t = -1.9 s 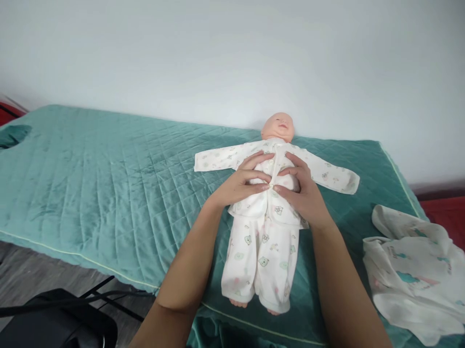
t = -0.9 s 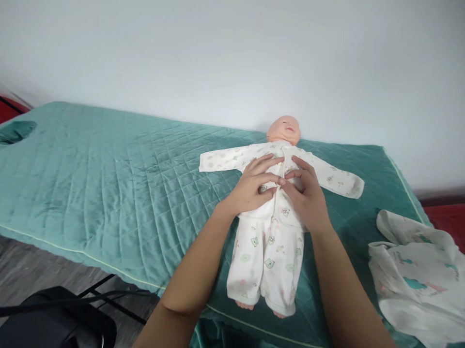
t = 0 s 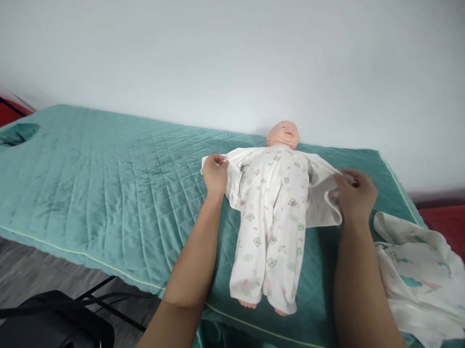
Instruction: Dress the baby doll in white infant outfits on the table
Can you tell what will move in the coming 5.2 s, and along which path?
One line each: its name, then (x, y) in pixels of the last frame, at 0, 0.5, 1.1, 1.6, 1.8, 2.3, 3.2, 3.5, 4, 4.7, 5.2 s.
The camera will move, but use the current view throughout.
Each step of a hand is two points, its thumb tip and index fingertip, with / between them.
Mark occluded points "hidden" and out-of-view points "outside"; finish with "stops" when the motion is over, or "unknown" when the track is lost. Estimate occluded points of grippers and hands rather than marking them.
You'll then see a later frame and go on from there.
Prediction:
baby doll with white cloth body: (275, 193) (275, 193) (275, 193) (275, 193) (276, 194) (283, 196) (278, 193) (278, 193) (275, 191) (271, 184) (270, 183)
white printed baby jacket: (318, 189) (313, 201) (317, 193) (311, 175) (310, 174) (242, 184) (240, 185) (317, 202) (322, 195) (323, 193) (321, 197)
left hand: (227, 164)/(226, 161) (248, 163)/(251, 153) (230, 155)/(234, 152) (235, 157)/(237, 154) (236, 157)/(237, 157) (226, 158)/(230, 155) (230, 163)/(234, 151) (228, 165)/(234, 146) (314, 170)/(313, 169) (307, 167)/(309, 165) (313, 171)/(315, 168)
right hand: (335, 178)/(337, 172) (308, 174)/(302, 159) (329, 169)/(319, 165) (244, 163)/(241, 157) (239, 160)/(238, 155) (250, 159)/(247, 156) (305, 160)/(302, 150) (310, 176)/(308, 161) (325, 172)/(325, 162) (330, 172)/(325, 167) (328, 170)/(325, 170)

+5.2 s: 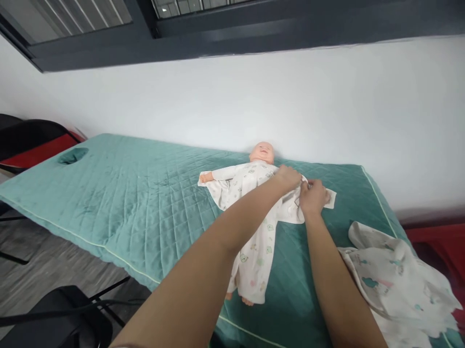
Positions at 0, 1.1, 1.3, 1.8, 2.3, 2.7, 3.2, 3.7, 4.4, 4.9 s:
baby doll with white cloth body: (256, 193) (243, 193) (239, 192) (228, 197) stops
white printed baby jacket: (292, 205) (288, 203) (282, 204) stops
white printed baby pants: (254, 251) (254, 251) (254, 251) (254, 251) (240, 245) (241, 246) (241, 248) (241, 247) (242, 250) (242, 252)
left hand: (293, 183)/(297, 180) (284, 182)/(289, 179) (277, 179)/(282, 176) (237, 181)/(242, 172) (234, 192)/(240, 187) (247, 194)/(243, 187) (242, 191)/(237, 199) (230, 193)/(225, 205) (230, 204)/(228, 211) (222, 217)/(219, 229)
right hand: (306, 183)/(306, 182) (324, 187)/(326, 179) (305, 185)/(305, 174) (258, 189)/(262, 175) (244, 198)/(249, 181) (245, 198)/(255, 195) (241, 203)/(250, 206) (238, 208)/(251, 204) (245, 223)/(254, 231) (251, 219)/(253, 223)

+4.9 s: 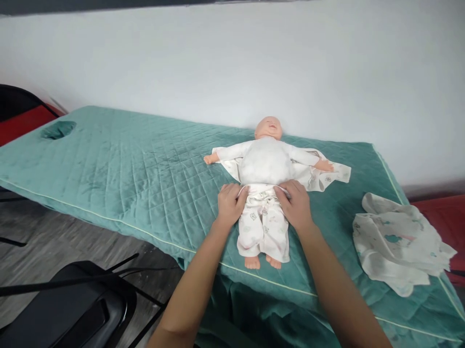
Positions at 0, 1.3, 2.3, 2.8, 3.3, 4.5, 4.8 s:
white printed baby pants: (263, 220) (262, 219) (261, 200) (261, 201) (262, 205) (260, 207) (261, 210)
left hand: (246, 188)/(242, 200) (239, 191)/(240, 190) (247, 177)/(246, 170) (249, 180)/(246, 178) (247, 198)/(244, 197) (253, 203)/(248, 193) (253, 217)/(247, 203)
right hand: (276, 189)/(277, 193) (286, 194)/(285, 192) (272, 193)/(280, 172) (274, 191)/(281, 177) (275, 193)/(282, 180) (270, 210)/(278, 203) (273, 207)/(278, 201)

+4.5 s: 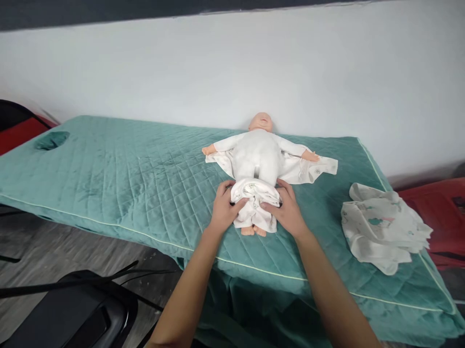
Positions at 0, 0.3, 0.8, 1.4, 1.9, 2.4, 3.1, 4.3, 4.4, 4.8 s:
white printed baby pants: (255, 203) (255, 206) (255, 207) (256, 207) (256, 208) (258, 208) (255, 211) (250, 253) (258, 273) hidden
left hand: (246, 198)/(241, 190) (246, 212)/(241, 199) (246, 209)/(239, 196) (245, 208)/(239, 198) (244, 208)/(241, 201) (256, 248)/(241, 200) (253, 233)/(240, 203) (180, 340)/(220, 240) (171, 293)/(199, 212) unknown
right hand: (262, 204)/(270, 197) (265, 202)/(270, 196) (265, 204)/(271, 206) (267, 207)/(279, 212) (267, 204)/(276, 207) (269, 200)/(274, 199) (258, 242)/(267, 212) (353, 300)/(328, 253) unknown

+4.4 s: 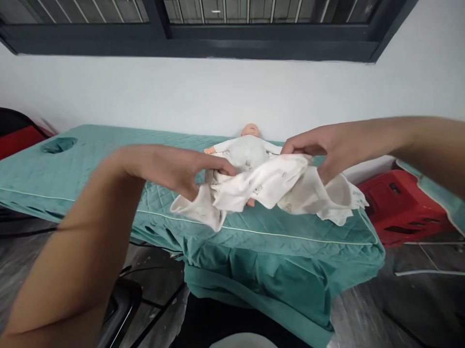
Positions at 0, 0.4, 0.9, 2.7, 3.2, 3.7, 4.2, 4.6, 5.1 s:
baby doll with white cloth body: (248, 154) (248, 154) hidden (255, 161) (251, 155) (228, 143) (179, 145) (174, 148) (174, 148)
white printed baby jacket: (277, 161) (277, 161) (277, 161) (277, 161) (277, 161) (277, 161) (277, 161) (277, 161) (253, 160)
white printed baby pants: (251, 186) (266, 180) (238, 151) (215, 200) (212, 198) (212, 198) (212, 198) (212, 198) (216, 196)
left hand: (213, 186)/(220, 163) (215, 109)/(209, 117) (222, 104)/(202, 104) (222, 164)/(221, 162) (236, 158)/(236, 167) (218, 142)/(227, 150) (161, 143)/(169, 154) (154, 149)/(159, 159) (212, 178)/(210, 177)
right hand: (299, 150)/(295, 150) (300, 126)/(302, 127) (294, 79)/(292, 90) (257, 133)/(264, 136) (252, 130)/(263, 130) unknown

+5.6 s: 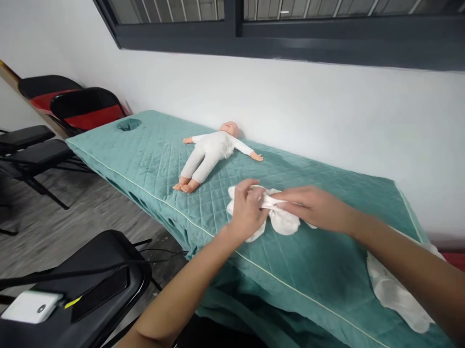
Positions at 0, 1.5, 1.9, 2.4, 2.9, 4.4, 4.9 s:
white printed baby jacket: (285, 215) (129, 213) (72, 271) (85, 292) (88, 289) (105, 291) (105, 291)
white printed baby pants: (251, 213) (121, 216) (69, 278) (80, 299) (85, 295) (102, 295) (102, 295)
left hand: (270, 202)/(270, 191) (118, 221)/(108, 216) (70, 276)/(56, 274) (109, 284)/(88, 283) (97, 281)/(78, 296) (191, 336)/(190, 340) unknown
right hand: (280, 204)/(264, 201) (280, 245)/(273, 225) (283, 249)/(275, 231) (281, 251)/(272, 238) (281, 251)/(272, 238) outside unknown

